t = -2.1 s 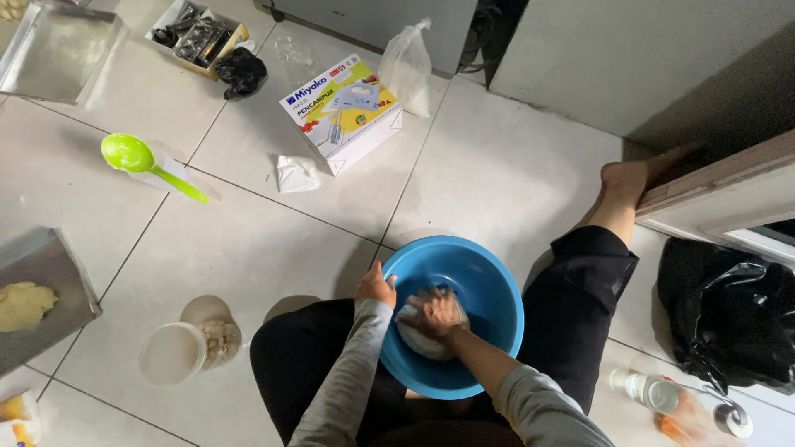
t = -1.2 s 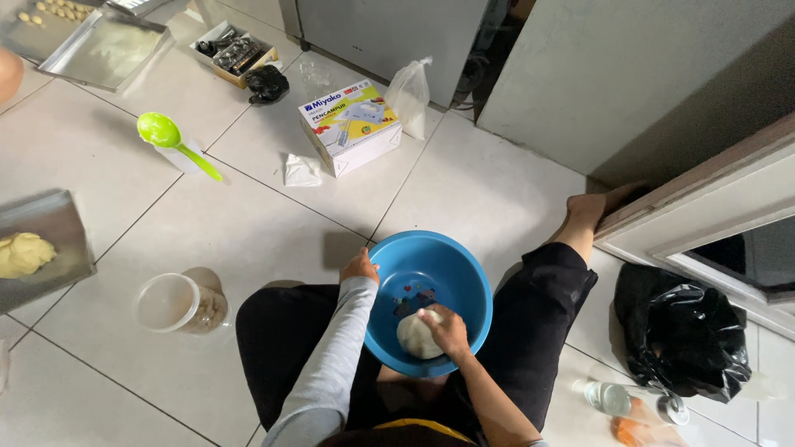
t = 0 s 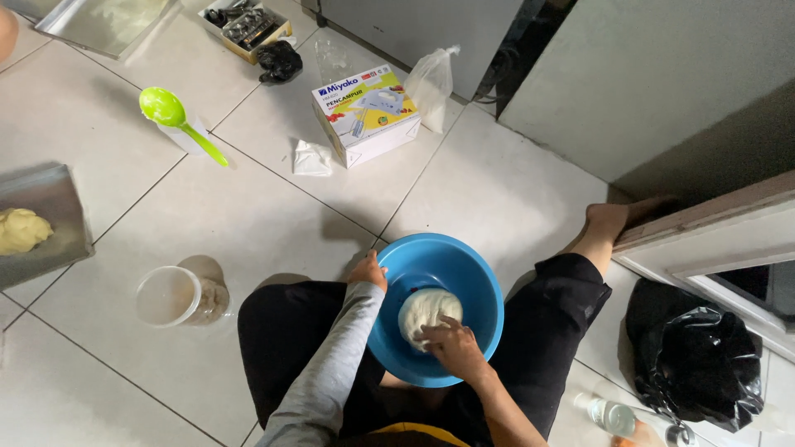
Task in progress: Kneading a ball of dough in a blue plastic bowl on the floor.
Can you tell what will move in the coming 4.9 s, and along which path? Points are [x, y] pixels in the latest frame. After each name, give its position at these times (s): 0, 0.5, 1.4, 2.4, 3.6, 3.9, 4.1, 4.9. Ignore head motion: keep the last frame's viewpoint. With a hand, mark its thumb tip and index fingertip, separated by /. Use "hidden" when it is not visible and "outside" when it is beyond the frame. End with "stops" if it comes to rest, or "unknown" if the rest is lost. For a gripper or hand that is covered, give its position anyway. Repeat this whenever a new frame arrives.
ball of white dough: [430, 318] [422, 315] [418, 336] [415, 324] [426, 298] [427, 297] [423, 294] [420, 331]
right hand: [428, 347]/[424, 341] [421, 263]/[428, 282] [403, 354]/[404, 331] [389, 299]/[413, 295] [413, 350]/[402, 330] [466, 281]/[465, 275] [442, 260]/[442, 269] [410, 340]/[418, 315]

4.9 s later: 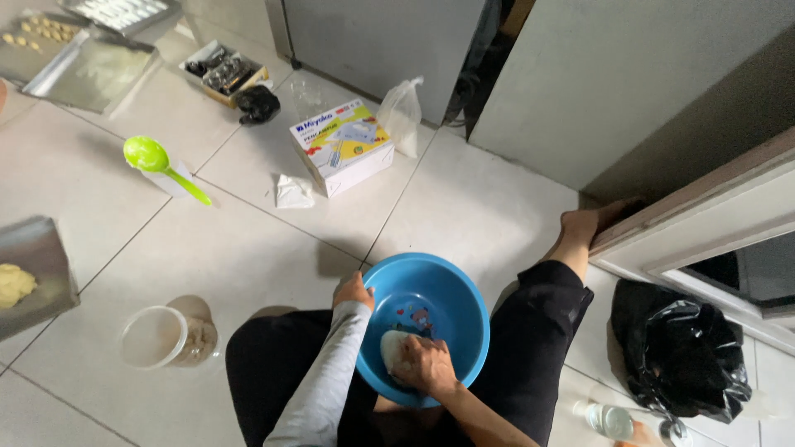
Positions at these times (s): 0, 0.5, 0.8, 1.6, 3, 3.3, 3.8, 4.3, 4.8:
ball of white dough: [404, 355] [401, 355] [394, 340] [398, 344] [417, 334] [421, 350] [430, 351] [415, 340] [410, 328]
right hand: [394, 365]/[401, 339] [382, 368]/[387, 326] [372, 334]/[378, 306] [381, 321]/[395, 306] [390, 294]/[415, 298] [384, 336]/[401, 337] [434, 384]/[440, 374] [380, 345]/[393, 338] [374, 309]/[384, 308]

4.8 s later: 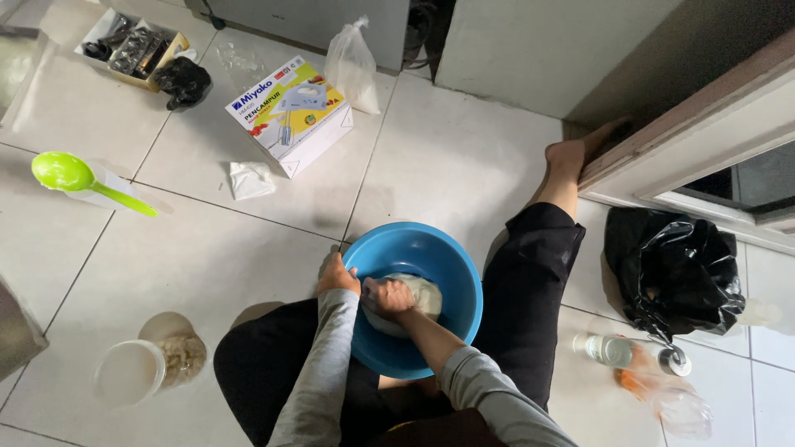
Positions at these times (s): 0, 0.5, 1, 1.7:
ball of white dough: [404, 304] [409, 313] [408, 307] [399, 321]
right hand: [362, 292]/[373, 290] [403, 325]/[396, 305] [425, 258]/[424, 267] [358, 325]/[370, 323]

